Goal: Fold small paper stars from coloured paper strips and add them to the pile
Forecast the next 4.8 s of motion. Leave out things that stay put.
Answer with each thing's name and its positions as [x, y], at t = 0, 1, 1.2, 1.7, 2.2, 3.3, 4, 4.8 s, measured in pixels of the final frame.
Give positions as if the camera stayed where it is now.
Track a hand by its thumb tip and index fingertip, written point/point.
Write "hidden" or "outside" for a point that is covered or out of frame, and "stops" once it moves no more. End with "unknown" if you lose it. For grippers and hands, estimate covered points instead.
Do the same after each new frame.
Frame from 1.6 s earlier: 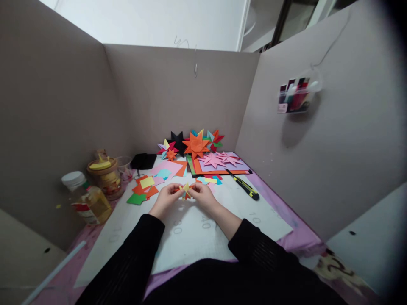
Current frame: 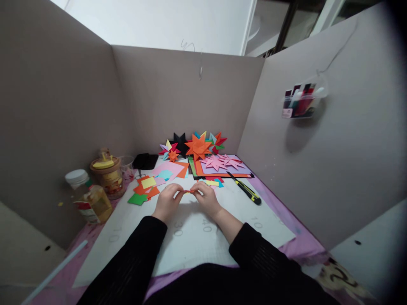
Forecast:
left hand: [183, 191]/[184, 192] [188, 193]/[185, 195] [189, 192]/[186, 195] [189, 192]/[186, 193] [190, 192]/[186, 194] [187, 191]/[183, 187] [188, 191]/[182, 187] [190, 193]/[183, 183]

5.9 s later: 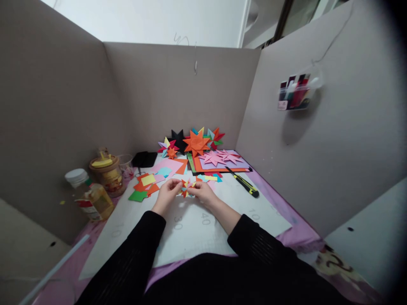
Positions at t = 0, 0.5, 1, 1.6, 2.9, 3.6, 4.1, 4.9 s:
right hand: [187, 189]/[188, 191] [186, 192]/[192, 196] [186, 190]/[188, 192] [187, 191]/[191, 192] [194, 188]/[187, 187] [189, 187]/[191, 179] [189, 187]/[192, 180] [191, 188]/[190, 189]

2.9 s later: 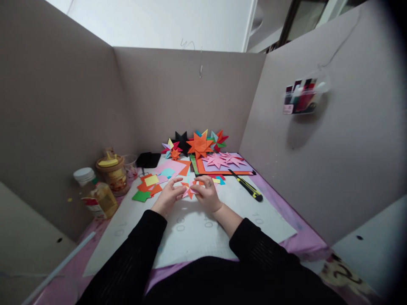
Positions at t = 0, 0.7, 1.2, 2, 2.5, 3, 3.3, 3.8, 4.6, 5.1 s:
left hand: [187, 186]/[183, 179] [187, 187]/[181, 179] [189, 189]/[183, 178] [188, 189]/[186, 178] [191, 194]/[191, 181] [187, 191]/[188, 178] [189, 191]/[187, 179] [191, 190]/[186, 187] [191, 186]/[186, 186] [192, 186]/[185, 186]
right hand: [197, 190]/[190, 189] [192, 189]/[194, 181] [192, 189]/[195, 182] [194, 190]/[193, 191] [193, 190]/[192, 192] [193, 190]/[190, 189] [195, 189]/[192, 192] [194, 190]/[191, 192] [195, 186]/[193, 187] [195, 182]/[197, 184]

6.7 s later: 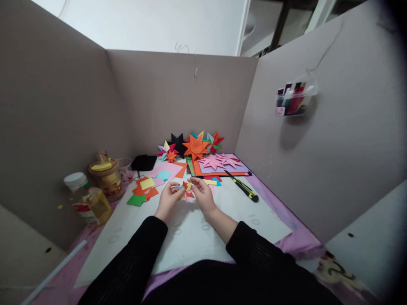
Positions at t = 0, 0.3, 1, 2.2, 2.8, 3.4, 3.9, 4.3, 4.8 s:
left hand: [185, 189]/[179, 185] [183, 188]/[177, 185] [182, 188]/[179, 193] [187, 192]/[185, 198] [183, 190]/[179, 196] [177, 185]/[174, 192] [179, 185]/[176, 191] [186, 191]/[178, 188] [179, 184]/[182, 187]
right hand: [192, 185]/[191, 179] [190, 187]/[191, 180] [188, 189]/[192, 195] [188, 189]/[193, 195] [193, 185]/[195, 190] [190, 189]/[193, 193] [188, 191]/[191, 185] [186, 195]/[190, 187] [192, 194]/[187, 196]

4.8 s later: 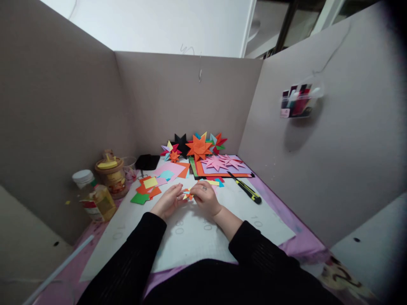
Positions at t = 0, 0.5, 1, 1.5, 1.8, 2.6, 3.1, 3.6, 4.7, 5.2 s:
small multicoloured paper star: [188, 196] [185, 189] [188, 195] [189, 187] [188, 187] [187, 191] stops
left hand: [182, 184]/[184, 187] [184, 189]/[179, 181] [185, 188]/[181, 184] [190, 191]/[189, 187] [188, 190]/[187, 190] [188, 192]/[188, 193] [186, 193]/[187, 192] stops
right hand: [194, 194]/[189, 196] [198, 191]/[191, 184] [187, 197]/[191, 200] [189, 191]/[190, 193] [194, 187]/[197, 183] [192, 192]/[189, 191] stops

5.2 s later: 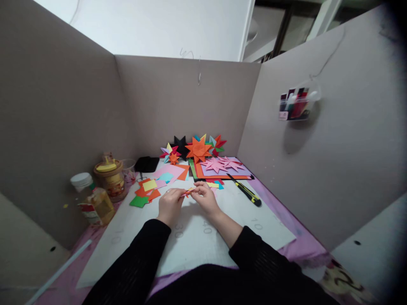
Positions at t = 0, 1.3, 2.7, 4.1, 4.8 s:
right hand: [192, 193]/[192, 195] [191, 193]/[190, 193] [191, 192]/[191, 187] [194, 193]/[193, 191] [193, 194]/[190, 192]

